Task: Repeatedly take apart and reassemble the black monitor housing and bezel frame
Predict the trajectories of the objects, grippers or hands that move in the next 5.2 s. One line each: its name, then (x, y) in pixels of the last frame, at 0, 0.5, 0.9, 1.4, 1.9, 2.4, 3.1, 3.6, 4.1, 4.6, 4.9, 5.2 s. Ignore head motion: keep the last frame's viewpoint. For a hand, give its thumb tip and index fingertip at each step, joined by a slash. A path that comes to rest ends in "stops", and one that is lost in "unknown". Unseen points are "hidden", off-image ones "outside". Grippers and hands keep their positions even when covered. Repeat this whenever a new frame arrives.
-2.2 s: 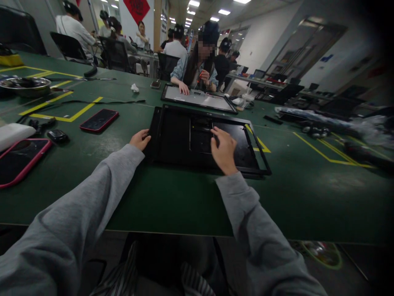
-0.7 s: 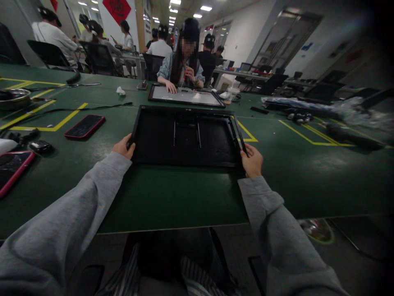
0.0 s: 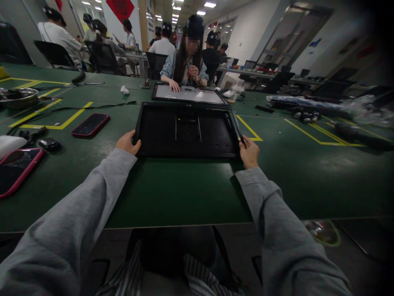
black monitor back housing: (188, 132) (188, 132) (188, 132) (188, 132) (188, 132) (187, 132) (187, 132) (189, 132) (189, 132) (188, 132) (192, 132) (209, 134)
black monitor bezel frame: (188, 130) (188, 129) (188, 129) (188, 129) (189, 129) (188, 130) (188, 131) (190, 130) (189, 130) (188, 130) (193, 130) (209, 132)
right hand: (239, 143)/(241, 135) (241, 145)/(242, 138) (239, 145)/(241, 137) (239, 144)/(241, 136) (239, 146)/(241, 138) (239, 145)/(240, 137) (238, 146)/(240, 138) (239, 146)/(240, 138) (235, 145)/(238, 137) (240, 145)/(235, 138) (235, 142)/(227, 137) (184, 143)/(178, 138)

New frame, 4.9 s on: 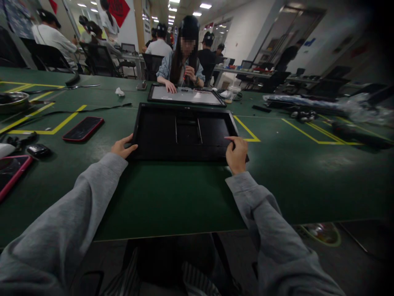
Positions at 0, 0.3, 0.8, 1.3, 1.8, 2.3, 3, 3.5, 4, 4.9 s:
black monitor back housing: (188, 134) (204, 137) (214, 136) (255, 132) (259, 133) (259, 133) (258, 133) (249, 134) (199, 138) (179, 139)
black monitor bezel frame: (188, 132) (204, 135) (214, 135) (255, 131) (267, 127) (272, 127) (271, 129) (262, 130) (209, 135) (185, 140)
left hand: (137, 146)/(134, 134) (153, 145)/(154, 139) (154, 141)/(157, 140) (154, 143)/(156, 141) (154, 144)/(157, 142) (155, 144)/(157, 143) (155, 144)/(158, 143) (155, 145)/(158, 143) (152, 145)/(150, 135) (124, 138)/(127, 130)
right hand: (232, 144)/(224, 138) (179, 146)/(173, 141) (167, 152)/(165, 132) (218, 140)/(221, 134) (231, 132)/(236, 133) (240, 134)/(246, 135) (222, 142)/(224, 132) (211, 146)/(211, 133) (144, 154)/(142, 136) (243, 145)/(246, 140)

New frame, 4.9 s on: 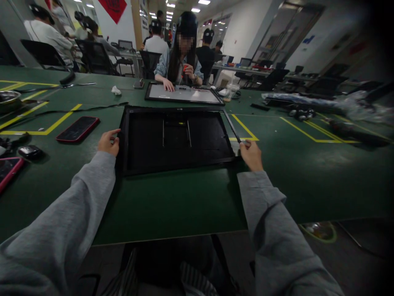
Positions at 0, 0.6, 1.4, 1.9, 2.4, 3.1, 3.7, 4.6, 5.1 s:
black monitor bezel frame: (183, 140) (179, 139) (173, 135) stops
left hand: (120, 138)/(123, 129) (129, 144)/(126, 131) (125, 139)/(117, 124) (124, 141)/(121, 130) (121, 141)/(118, 132) stops
right hand: (241, 144)/(245, 140) (236, 147)/(238, 143) (230, 145)/(231, 142) stops

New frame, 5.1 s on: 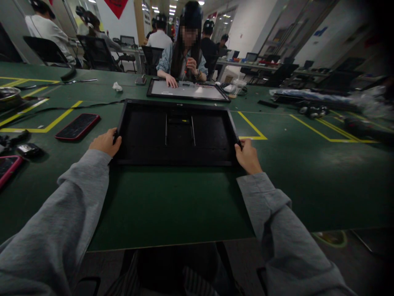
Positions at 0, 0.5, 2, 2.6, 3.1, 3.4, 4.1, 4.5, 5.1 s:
black monitor bezel frame: (178, 132) (178, 132) (178, 132) (178, 132) (178, 132) (178, 132) (178, 133) (183, 107) (183, 87)
left hand: (121, 138)/(116, 129) (121, 138)/(116, 129) (121, 139)/(116, 130) (121, 139)/(116, 130) (122, 139)/(116, 130) (121, 139)/(116, 130) (121, 138)/(116, 130) (112, 126)/(101, 111) (102, 130)/(80, 106)
right hand: (236, 145)/(238, 141) (235, 144)/(238, 141) (236, 146)/(238, 141) (236, 145)/(238, 141) (236, 146)/(238, 141) (236, 145)/(238, 141) (237, 145)/(238, 141) (255, 136)/(258, 130) (271, 137)/(277, 130)

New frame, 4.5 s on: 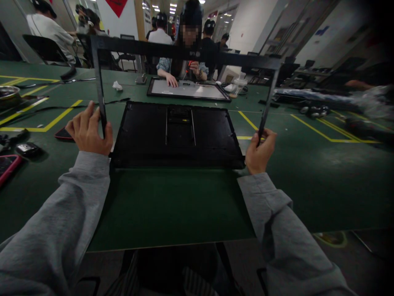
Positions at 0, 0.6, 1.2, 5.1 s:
black monitor bezel frame: (183, 107) (184, 86) (179, 127) (179, 133)
left hand: (112, 125)/(101, 110) (102, 130)/(80, 105) (121, 134)/(118, 128) unknown
right hand: (256, 136)/(259, 130) (273, 137)/(278, 130) (243, 142)/(245, 138) (184, 164)/(179, 153)

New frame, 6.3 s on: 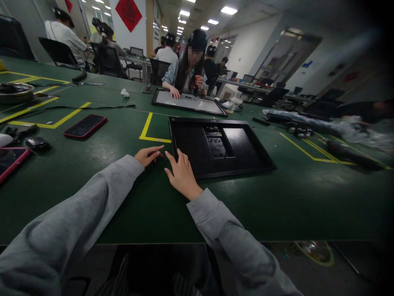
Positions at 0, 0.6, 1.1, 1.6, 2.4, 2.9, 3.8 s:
black monitor back housing: (218, 147) (238, 142) (258, 146) (260, 146) (260, 146) (259, 146) (183, 146)
black monitor bezel frame: (218, 146) (237, 141) (259, 144) (274, 136) (274, 144) (273, 145) (198, 143)
left hand: (161, 153)/(165, 147) (141, 140)/(147, 137) (137, 135)/(145, 134) (138, 136)/(145, 134) (138, 136)/(145, 134) (138, 136)/(144, 134) (144, 138)/(141, 135)
right hand: (168, 167)/(167, 152) (201, 154)/(201, 139) (219, 145)/(222, 143) (239, 136)/(244, 136) (236, 146)/(241, 144) (217, 147)/(220, 139) (138, 166)/(132, 141)

